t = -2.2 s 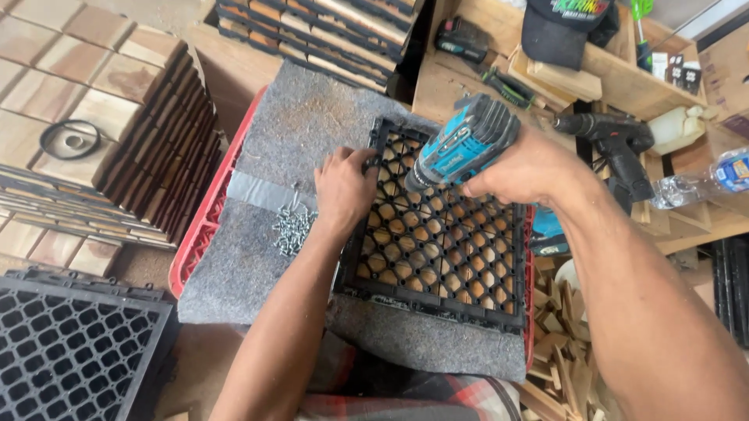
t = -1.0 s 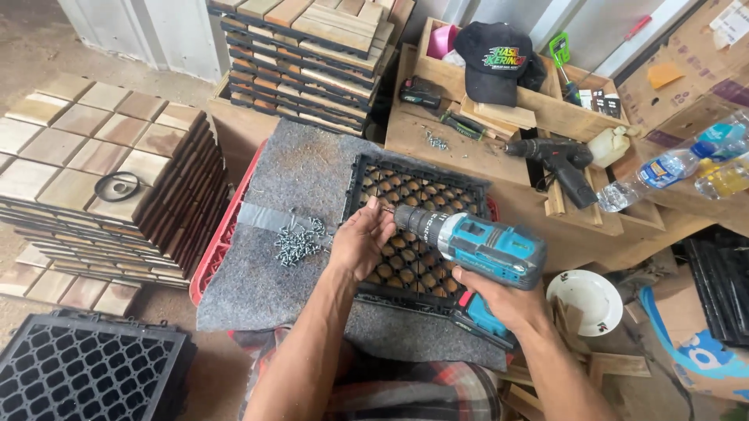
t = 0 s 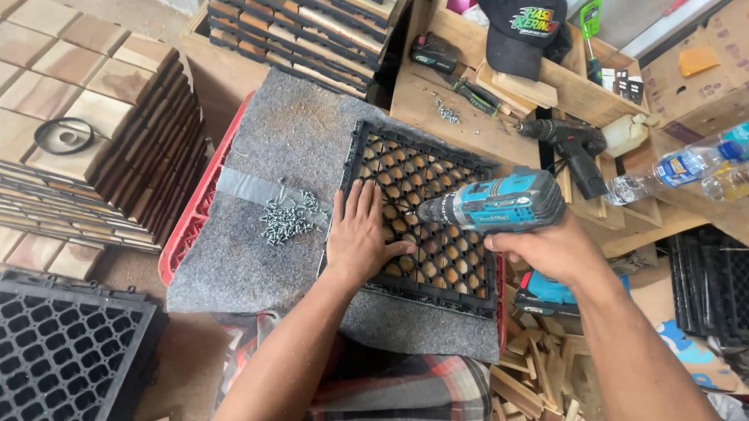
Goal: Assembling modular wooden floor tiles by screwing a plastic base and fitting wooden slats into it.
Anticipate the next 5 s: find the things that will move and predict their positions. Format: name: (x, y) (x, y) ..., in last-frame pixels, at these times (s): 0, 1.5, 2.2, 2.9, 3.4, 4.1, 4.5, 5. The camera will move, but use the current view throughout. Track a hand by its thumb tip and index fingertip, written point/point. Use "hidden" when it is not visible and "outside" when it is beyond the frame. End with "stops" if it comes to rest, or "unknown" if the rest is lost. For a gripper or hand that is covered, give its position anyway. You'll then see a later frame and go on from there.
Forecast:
blue cordless drill: (503, 205) (464, 203) (494, 243) (489, 249) (510, 236) (445, 176) (421, 147) (411, 145)
small metal screw: hidden hidden (367, 192) (362, 189) (367, 188) (349, 197) hidden hidden
left hand: (416, 251)/(377, 190) (295, 204)/(292, 203) (363, 185)/(367, 195) (355, 178)/(363, 193) (360, 186)/(377, 185) (347, 222)/(326, 210) stops
right hand: (494, 247)/(493, 240) (441, 255)/(457, 210) (447, 260)/(463, 257) (450, 260)/(467, 258) (468, 258)/(479, 233) (431, 214)/(432, 202) (420, 196)/(413, 182) (418, 191)/(403, 152)

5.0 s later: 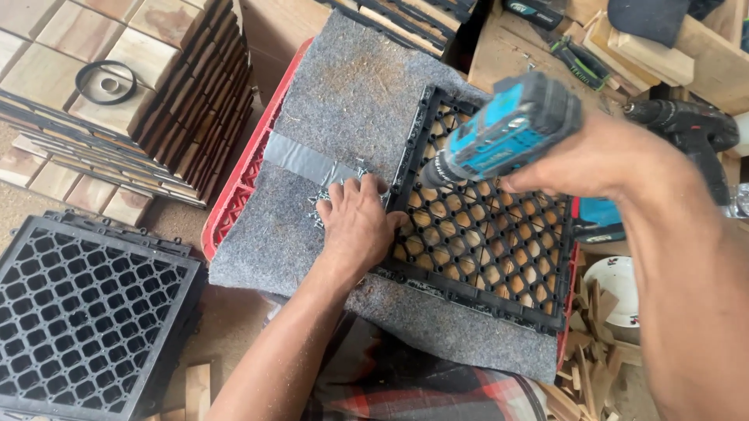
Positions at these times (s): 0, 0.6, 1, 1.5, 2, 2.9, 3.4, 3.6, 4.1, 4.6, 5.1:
blue cordless drill: (509, 131) (483, 166) (491, 173) (509, 181) (582, 260) (583, 228) (526, 190) (509, 171) (511, 165) (572, 189) (624, 254)
small metal screw: hidden hidden hidden (388, 173) (404, 190) (417, 211) (409, 212) hidden hidden hidden hidden
left hand: (405, 213)/(383, 192) (369, 163)/(359, 161) (367, 178)/(358, 171) (394, 180)/(388, 172) (397, 184)/(403, 192) (407, 250)/(378, 195) (397, 240)/(379, 220) (397, 242)/(381, 222) (396, 241)/(379, 224) (430, 204)/(444, 188) (490, 246)/(466, 178)
right hand: (510, 194)/(494, 138) (489, 218)/(502, 188) (496, 227)/(508, 204) (509, 231)/(514, 201) (516, 281)/(536, 256) (542, 275)/(545, 239) (510, 240)/(494, 211) (507, 222)/(495, 213) (515, 222)/(484, 201) (551, 249)/(551, 192) (588, 276)/(609, 227)

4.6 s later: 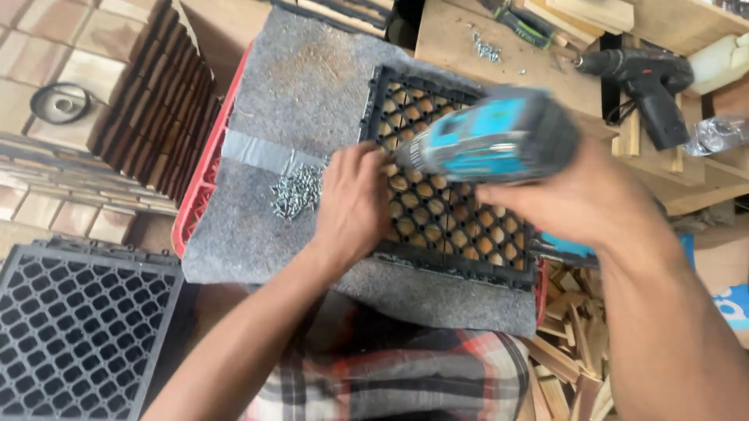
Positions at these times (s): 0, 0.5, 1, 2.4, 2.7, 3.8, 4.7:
blue cordless drill: (491, 140) (576, 186) (643, 265) hidden (594, 277) (542, 192) (635, 255)
left hand: (377, 180)/(389, 162) (448, 213)/(416, 153) (330, 199)/(319, 180) (428, 143)/(438, 144) (422, 144)/(434, 150) (438, 262)/(419, 165) (417, 275)/(431, 214)
right hand: (480, 199)/(476, 148) (536, 226)/(552, 178) (569, 268)/(588, 229) unknown

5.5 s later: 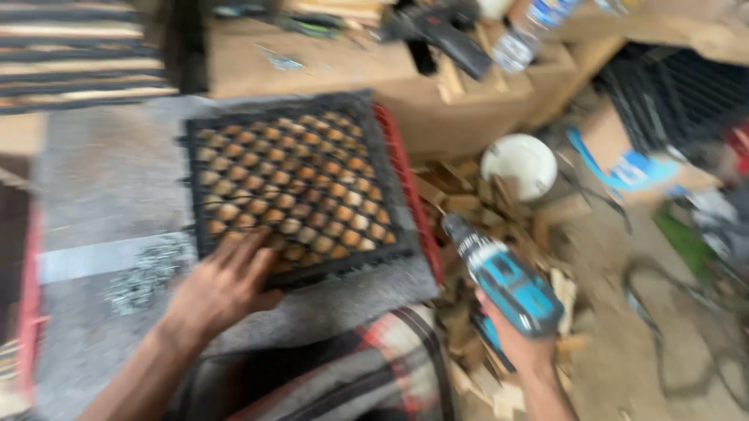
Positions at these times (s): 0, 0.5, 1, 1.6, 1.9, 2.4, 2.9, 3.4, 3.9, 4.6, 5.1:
blue cordless drill: (511, 287) (466, 283) (471, 288) (479, 295) stops
wooden slat tile with black plastic grid base: (293, 187) (293, 187) (293, 187) (289, 189) (287, 186) (281, 185) (256, 134) (280, 44) (305, 56) (310, 135) (251, 174)
left hand: (280, 293)/(270, 250) (278, 291)/(266, 256) (238, 315)/(212, 242) (216, 308)/(215, 250) (214, 305)/(213, 244) (228, 311)/(165, 220) (206, 222)/(59, 143) (141, 32)/(110, 12) (193, 85)/(162, 67) (151, 187)/(133, 173) (119, 189)/(95, 159)
right hand: (481, 291)/(491, 273) (469, 294)/(466, 256) (391, 272)/(379, 222) (351, 270)/(314, 221) (327, 294)/(276, 228) (331, 282)/(254, 227) (321, 159)/(265, 117) outside (391, 16)/(407, 15) (414, 104)/(429, 87) (381, 195)/(400, 135)

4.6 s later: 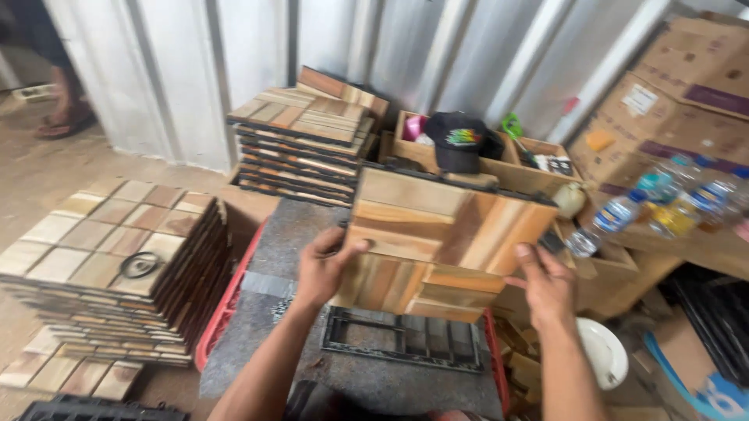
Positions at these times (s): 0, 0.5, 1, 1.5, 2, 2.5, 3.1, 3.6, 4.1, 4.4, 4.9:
wooden slat tile with black plastic grid base: (438, 251) (398, 264) (398, 266) (406, 261) (396, 297) (399, 297) (399, 297) (397, 295) (405, 294) (407, 297) (394, 296)
left hand: (369, 244)/(358, 236) (339, 243)/(332, 226) (345, 252)/(346, 241) (351, 265)/(328, 258) (321, 288)/(318, 292) (326, 297)/(322, 289) (328, 296)/(323, 289) (330, 293)/(324, 288) (338, 295)/(331, 290) (357, 301)/(332, 288) (532, 419)/(515, 420)
right hand: (517, 247)/(526, 242) (481, 298)/(503, 264) (484, 299)/(483, 282) (459, 304)/(468, 292) (468, 330)/(471, 317) (469, 332)/(476, 312) (469, 333)/(476, 313) (483, 330)/(466, 318) (491, 331)/(474, 315) (486, 329)/(473, 315) (471, 330)/(472, 315)

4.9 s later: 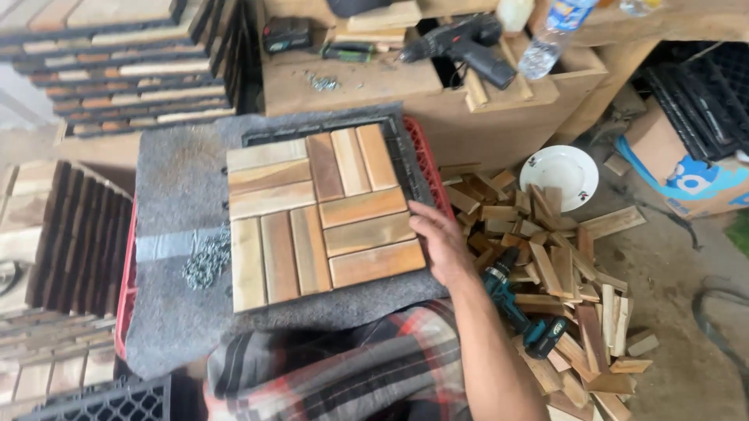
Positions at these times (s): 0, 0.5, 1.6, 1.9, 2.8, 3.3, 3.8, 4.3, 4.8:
right hand: (415, 220)/(415, 201) (406, 222)/(407, 202) (389, 218)/(408, 191) (403, 216)/(415, 184) (404, 225)/(416, 194) (411, 222)/(419, 193) (414, 221)/(421, 192) (418, 220)/(425, 193) (411, 223)/(413, 202)

